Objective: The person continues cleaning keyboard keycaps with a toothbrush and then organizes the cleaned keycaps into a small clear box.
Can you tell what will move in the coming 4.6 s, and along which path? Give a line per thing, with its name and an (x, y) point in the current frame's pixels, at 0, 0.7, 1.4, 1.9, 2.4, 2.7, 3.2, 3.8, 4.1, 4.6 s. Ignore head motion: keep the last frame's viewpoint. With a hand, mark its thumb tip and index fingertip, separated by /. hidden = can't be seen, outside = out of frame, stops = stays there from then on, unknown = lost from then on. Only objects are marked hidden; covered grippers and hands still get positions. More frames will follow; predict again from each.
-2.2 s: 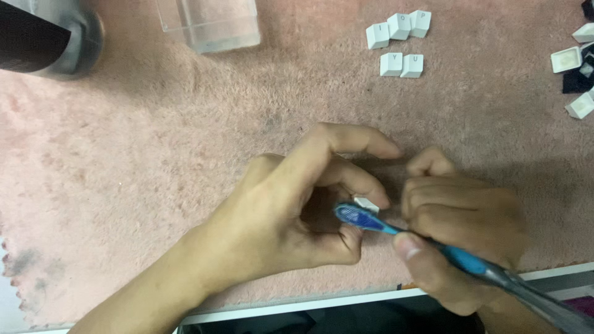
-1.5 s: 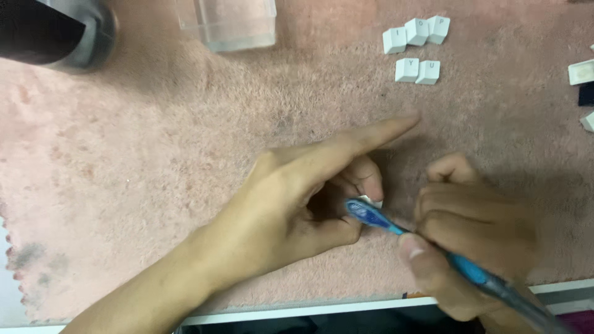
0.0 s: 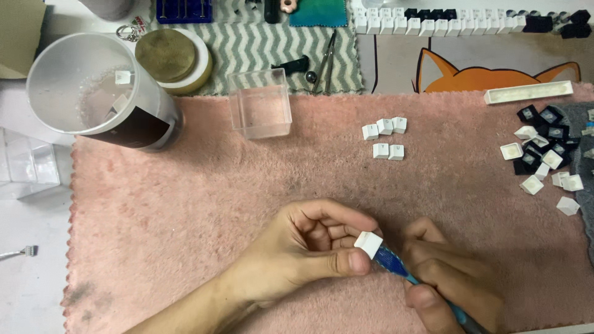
blue and grey toothbrush: (434, 295) (440, 288) (447, 278) (475, 281) (514, 285) (525, 283) (497, 305) outside outside outside
white keycap: (368, 244) (383, 239) (347, 205) hidden hidden hidden hidden hidden hidden hidden
white keycap Y: (381, 150) (381, 150) (381, 150) (381, 150) (381, 150) (382, 149) (360, 256) (342, 318) (342, 307) (334, 284)
left hand: (362, 265)/(374, 228) (373, 260)/(387, 229) (341, 223)/(346, 193) (82, 81)/(56, 48) (384, 157)/(386, 142) (365, 154)/(380, 147) (359, 270)/(385, 239) (348, 330)/(346, 321) (371, 329)/(339, 314) (355, 327)/(299, 280)
right hand: (414, 288)/(423, 309) (423, 278)/(422, 303) (431, 266)/(433, 300) (442, 243)/(432, 278) (470, 227)/(455, 265) (476, 224)/(457, 262) (420, 274)/(430, 309) outside outside (403, 297)/(430, 316)

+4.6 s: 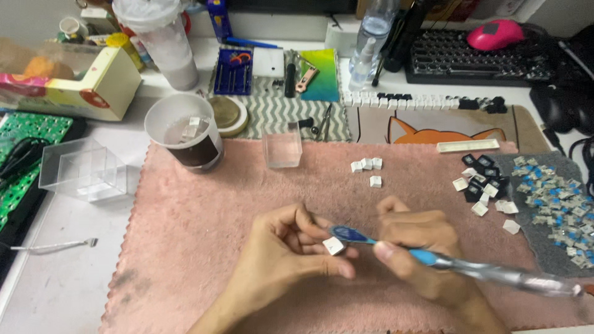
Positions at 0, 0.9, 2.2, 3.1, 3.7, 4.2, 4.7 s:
blue and grey toothbrush: (450, 263) (443, 276) (398, 285) (438, 242) (486, 223) (507, 219) (441, 232)
white keycap Y: (333, 246) (322, 235) hidden (224, 168) hidden hidden hidden
white keycap U: (375, 181) (375, 181) (375, 181) (375, 181) (375, 181) (363, 190) (345, 204)
left hand: (347, 273)/(309, 244) (330, 250)/(347, 221) (329, 236)/(330, 219) (235, 181)/(227, 162) (245, 130)/(242, 113) (370, 182)/(368, 174) (348, 219)/(342, 177)
right hand: (375, 243)/(396, 265) (374, 250)/(396, 279) (355, 248)/(363, 288) (402, 210)/(408, 249) (456, 175)/(430, 181) (459, 177)/(459, 195) (394, 214)/(384, 196)

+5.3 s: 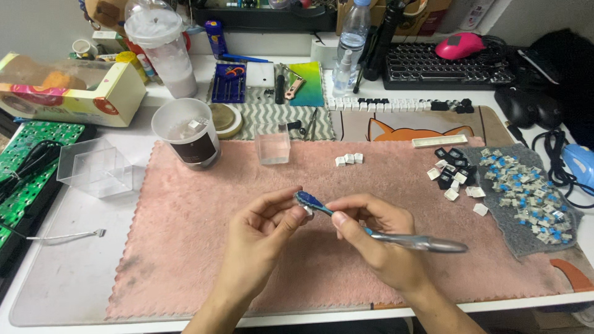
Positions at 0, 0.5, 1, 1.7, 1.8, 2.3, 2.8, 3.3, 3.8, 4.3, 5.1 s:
blue and grey toothbrush: (379, 236) (383, 242) (380, 235) (379, 231) (384, 231) (379, 241) (370, 245) (376, 218) (438, 201) (430, 199) (408, 231)
white keycap U: (308, 211) (305, 202) (311, 225) (303, 215) (296, 207) (309, 216) (309, 219) hidden hidden hidden hidden
white keycap I: (341, 161) (341, 161) (341, 161) (341, 161) (341, 161) (341, 161) (341, 161) (341, 161) (341, 161) (334, 174) (318, 204)
left hand: (302, 215)/(299, 190) (303, 217)/(298, 192) (319, 239)/(304, 192) (301, 228)/(296, 190) (294, 220)/(292, 188) (297, 216)/(312, 212) (302, 226)/(304, 208) (185, 139)/(173, 124) (279, 149)/(282, 153) (333, 162)/(345, 145) (315, 214)/(313, 182)
right hand: (335, 219)/(328, 211) (337, 223)/(330, 216) (333, 223)/(326, 219) (334, 218)/(325, 214) (339, 218)/(332, 213) (337, 223)/(332, 213) (328, 228)/(322, 218) (348, 198)/(347, 195) (399, 174)/(398, 169) (400, 172)/(395, 167) (368, 207)/(360, 200)

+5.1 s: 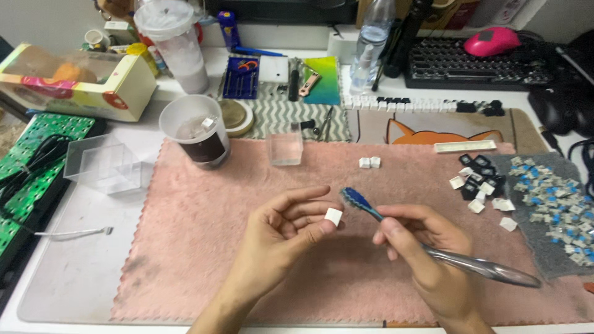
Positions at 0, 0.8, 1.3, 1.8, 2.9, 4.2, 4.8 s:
blue and grey toothbrush: (432, 251) (430, 266) (432, 257) (415, 259) (415, 256) (392, 261) (410, 242)
white keycap I: (333, 216) (323, 233) (322, 227) (311, 241) hidden (326, 229) (283, 192)
left hand: (330, 228)/(328, 192) (320, 244)/(322, 211) (322, 244)/(316, 201) (314, 253)/(312, 194) (319, 248)/(303, 182) (320, 236)/(314, 196) (284, 201)/(279, 183)
right hand: (388, 222)/(378, 213) (376, 242)/(371, 227) (375, 234)/(369, 226) (357, 249)/(351, 241) (356, 246)/(347, 239) (352, 244)/(344, 230) (376, 216)/(371, 210)

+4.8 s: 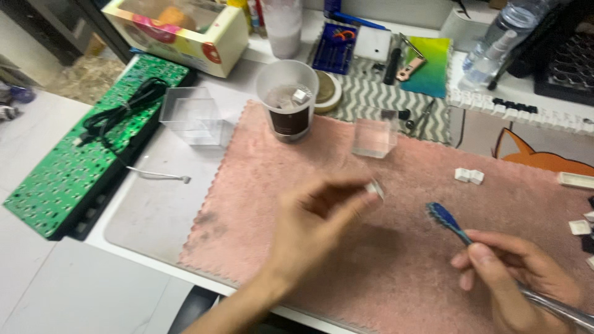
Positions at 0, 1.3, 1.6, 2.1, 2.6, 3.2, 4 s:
blue and grey toothbrush: (515, 286) (577, 267) (534, 285) (528, 316) (513, 313) (492, 307) (474, 290)
white keycap O: (462, 174) (459, 184) (434, 215) (407, 235) (392, 232) (394, 227) (397, 220)
left hand: (374, 201)/(372, 178) (450, 190)/(485, 158) (439, 231)/(435, 171) (409, 251)/(401, 187) (398, 249)/(390, 197) (404, 268)/(396, 215) (388, 225)/(407, 210)
right hand: (473, 242)/(467, 232) (547, 218)/(538, 209) (483, 246)/(470, 231) (468, 271)/(453, 257) (456, 273)/(440, 262) (443, 276)/(429, 267) (441, 264)/(434, 248)

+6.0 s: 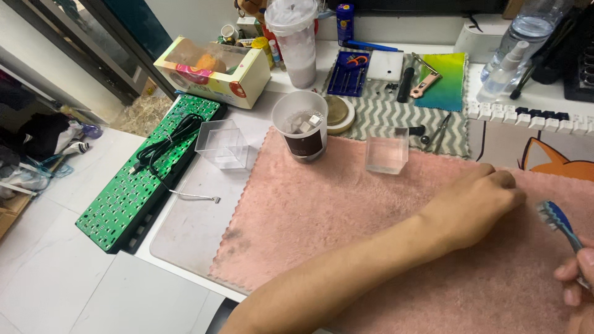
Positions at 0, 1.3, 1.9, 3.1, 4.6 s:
blue and grey toothbrush: (574, 239) (547, 328) (493, 283) (546, 327) (513, 322)
white keycap P: hidden (435, 242) (448, 253) hidden (405, 230)
left hand: (497, 203)/(505, 203) (435, 256)/(441, 228) (440, 264)/(443, 234) (456, 296)/(449, 277) (393, 232)/(407, 239)
right hand: (586, 254)/(568, 255) (493, 283)/(482, 268) (494, 283)/(478, 264) (485, 298)/(470, 281) (466, 285)/(471, 268)

